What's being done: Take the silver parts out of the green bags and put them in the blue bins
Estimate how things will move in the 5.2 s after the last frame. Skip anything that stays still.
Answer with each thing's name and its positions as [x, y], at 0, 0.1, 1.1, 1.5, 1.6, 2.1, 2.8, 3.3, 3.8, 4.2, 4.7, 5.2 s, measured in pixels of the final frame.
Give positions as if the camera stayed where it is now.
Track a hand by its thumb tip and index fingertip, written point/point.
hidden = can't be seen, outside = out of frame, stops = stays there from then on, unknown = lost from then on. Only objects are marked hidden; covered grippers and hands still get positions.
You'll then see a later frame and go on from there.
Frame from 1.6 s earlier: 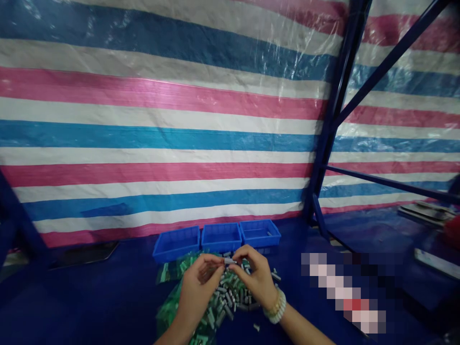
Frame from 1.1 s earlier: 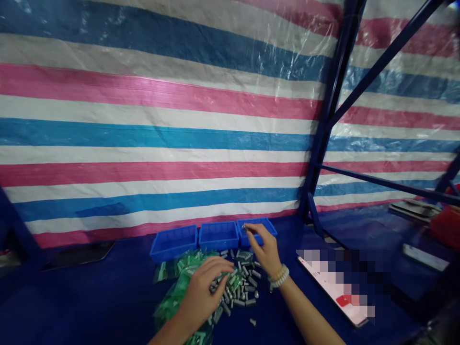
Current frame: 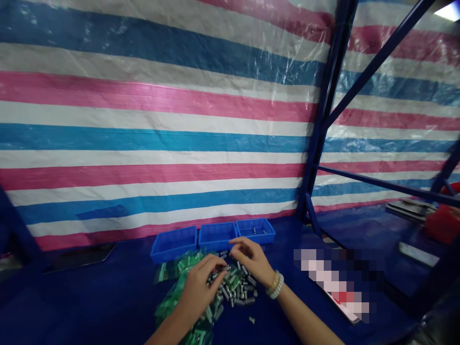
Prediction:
small silver cylinder: [226, 268] [223, 262] [231, 251] [251, 229] [248, 228] hidden hidden hidden hidden hidden hidden hidden
small silver cylinder: hidden hidden hidden hidden hidden hidden [228, 272] [226, 268] [230, 257] [252, 233] hidden hidden
left hand: [224, 270]/[228, 270] [221, 267]/[224, 266] [220, 270]/[228, 264] [220, 272]/[230, 272] [218, 285]/[227, 289] [219, 319]/[219, 308] [223, 278]/[229, 278] [230, 276]/[228, 274] [223, 268]/[225, 260] [216, 262]/[219, 257] [201, 252]/[205, 250] [231, 287]/[236, 283]
right hand: [233, 252]/[229, 245] [227, 264]/[224, 255] [229, 258]/[231, 252] [254, 229]/[252, 223] [255, 232]/[251, 226] [249, 237]/[244, 235] [234, 254]/[230, 249] [224, 273]/[225, 269] [228, 263]/[230, 255] [254, 230]/[253, 223] [276, 272]/[273, 273] [270, 270]/[269, 270]

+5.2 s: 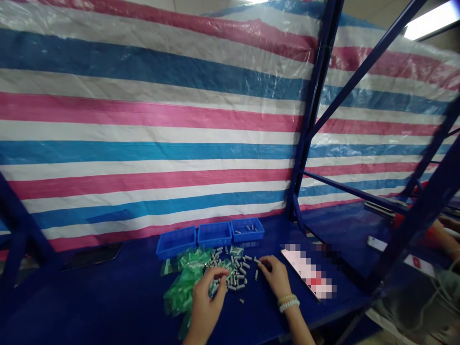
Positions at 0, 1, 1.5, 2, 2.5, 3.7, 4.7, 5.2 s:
pile of green plastic bags: [185, 287] [185, 287] [185, 287] [186, 298] [170, 301] [173, 288] stops
small silver cylinder: [257, 261] [241, 257] [234, 257] hidden hidden hidden hidden hidden
small silver cylinder: hidden hidden hidden hidden hidden [258, 277] [237, 271] [247, 230]
left hand: [226, 278]/[230, 275] [215, 310]/[217, 286] [204, 338]/[196, 284] [178, 316]/[186, 292] [167, 311]/[165, 282] [225, 311]/[231, 291] [225, 303]/[229, 287] [208, 268]/[214, 257]
right hand: [258, 264]/[258, 264] [243, 261]/[240, 255] [237, 261]/[230, 253] [215, 333]/[184, 286] [187, 316]/[182, 291] [263, 276]/[256, 275] [238, 271]/[238, 267] [252, 236]/[245, 230]

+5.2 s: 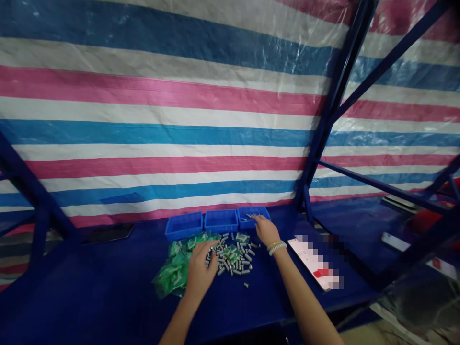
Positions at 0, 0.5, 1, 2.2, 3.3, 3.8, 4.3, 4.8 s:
small silver cylinder: hidden hidden [247, 262] [243, 254] [237, 270] [235, 275] [249, 223] hidden
left hand: [213, 251]/[220, 241] [204, 232]/[209, 223] [211, 239]/[214, 224] [227, 284]/[232, 271] [224, 287]/[228, 272] [230, 291]/[229, 275] [228, 286]/[232, 273] [228, 287]/[233, 279]
right hand: [258, 223]/[250, 217] [260, 227]/[250, 221] [254, 269]/[247, 264] [244, 255]/[243, 251] [239, 272]/[236, 271] [236, 277]/[235, 275] [249, 227]/[247, 224] [257, 245]/[255, 243]

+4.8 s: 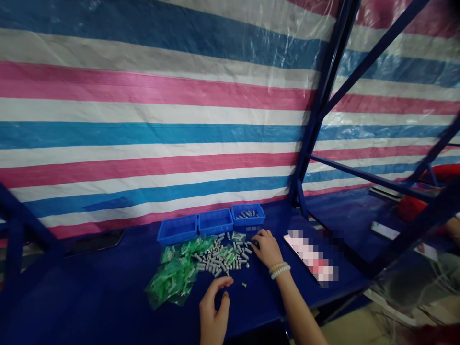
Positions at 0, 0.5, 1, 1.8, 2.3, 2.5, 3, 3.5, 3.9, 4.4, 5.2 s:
small silver cylinder: [249, 243] [239, 272] [230, 276] hidden hidden hidden hidden hidden hidden hidden hidden
small silver cylinder: hidden hidden hidden [249, 242] [243, 267] [239, 279] [239, 277] [241, 220] hidden hidden hidden
small silver cylinder: hidden hidden hidden hidden hidden hidden hidden hidden [229, 237] [234, 270] [241, 237]
left hand: [226, 291]/[231, 282] [233, 291]/[232, 268] [227, 296]/[226, 276] [230, 293]/[239, 286] [232, 291]/[232, 270] [234, 295]/[236, 279] [230, 301]/[232, 286] [227, 297]/[233, 289] [228, 298]/[234, 292] [228, 291]/[224, 268] [218, 278]/[222, 262]
right hand: [254, 244]/[252, 243] [244, 273]/[239, 271] [236, 280]/[233, 277] [249, 241]/[247, 239] [247, 268]/[243, 267] [241, 282]/[236, 281] [237, 277]/[236, 274] [240, 222]/[240, 221] [229, 237]/[231, 237] [239, 274]/[235, 271] [242, 241]/[239, 238]

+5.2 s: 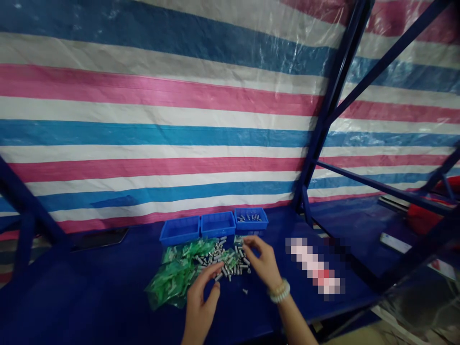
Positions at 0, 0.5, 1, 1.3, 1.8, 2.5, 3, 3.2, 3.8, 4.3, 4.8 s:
small silver cylinder: [243, 241] [245, 219] hidden hidden hidden hidden hidden hidden hidden hidden hidden
small silver cylinder: hidden hidden hidden hidden hidden [223, 243] [230, 226] [246, 217] hidden hidden hidden
small silver cylinder: hidden hidden hidden hidden hidden hidden hidden hidden [224, 238] [222, 238] [246, 217]
left hand: [218, 281]/[223, 265] [199, 235]/[202, 221] [199, 237]/[206, 229] [197, 238]/[205, 228] [200, 233]/[205, 221] [221, 252]/[224, 241] [214, 248]/[220, 238] [208, 242]/[212, 233] [212, 243]/[215, 234] [216, 248]/[219, 241] [199, 240]/[204, 235]
right hand: [244, 244]/[242, 241] [248, 225]/[242, 222] [233, 235]/[227, 235] [225, 243]/[220, 243] [236, 242]/[233, 242] [223, 244]/[223, 243] [233, 227]/[232, 225] [245, 218]/[242, 214] [229, 240]/[225, 238] [224, 241]/[224, 239] [245, 219]/[244, 213]

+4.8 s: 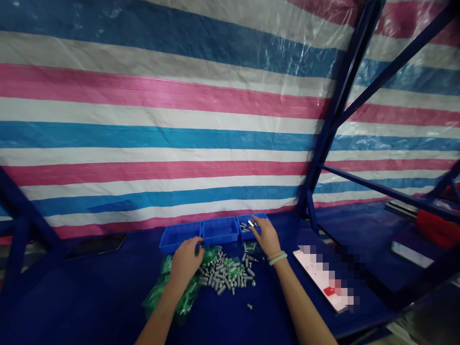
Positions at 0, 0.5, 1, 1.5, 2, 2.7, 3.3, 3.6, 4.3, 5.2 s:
pile of green plastic bags: [171, 289] [171, 289] [171, 289] [171, 289] [171, 289] [171, 289] [171, 289] [176, 300] [169, 296] [170, 298]
left hand: [201, 249]/[207, 243] [205, 252]/[207, 250] [198, 249]/[202, 248] [196, 241]/[197, 240] [208, 262]/[208, 252] [198, 255]/[202, 251] [196, 256]/[202, 252] [196, 259]/[203, 252] [188, 289]/[192, 282] [191, 289]/[190, 285]
right hand: [250, 227]/[249, 220] [227, 251]/[224, 251] [215, 250]/[216, 252] [213, 238]/[210, 238] [221, 248]/[222, 250] [217, 266]/[211, 267] [198, 293]/[197, 275] [209, 287]/[206, 277] [198, 288]/[190, 271] [232, 247]/[226, 248]

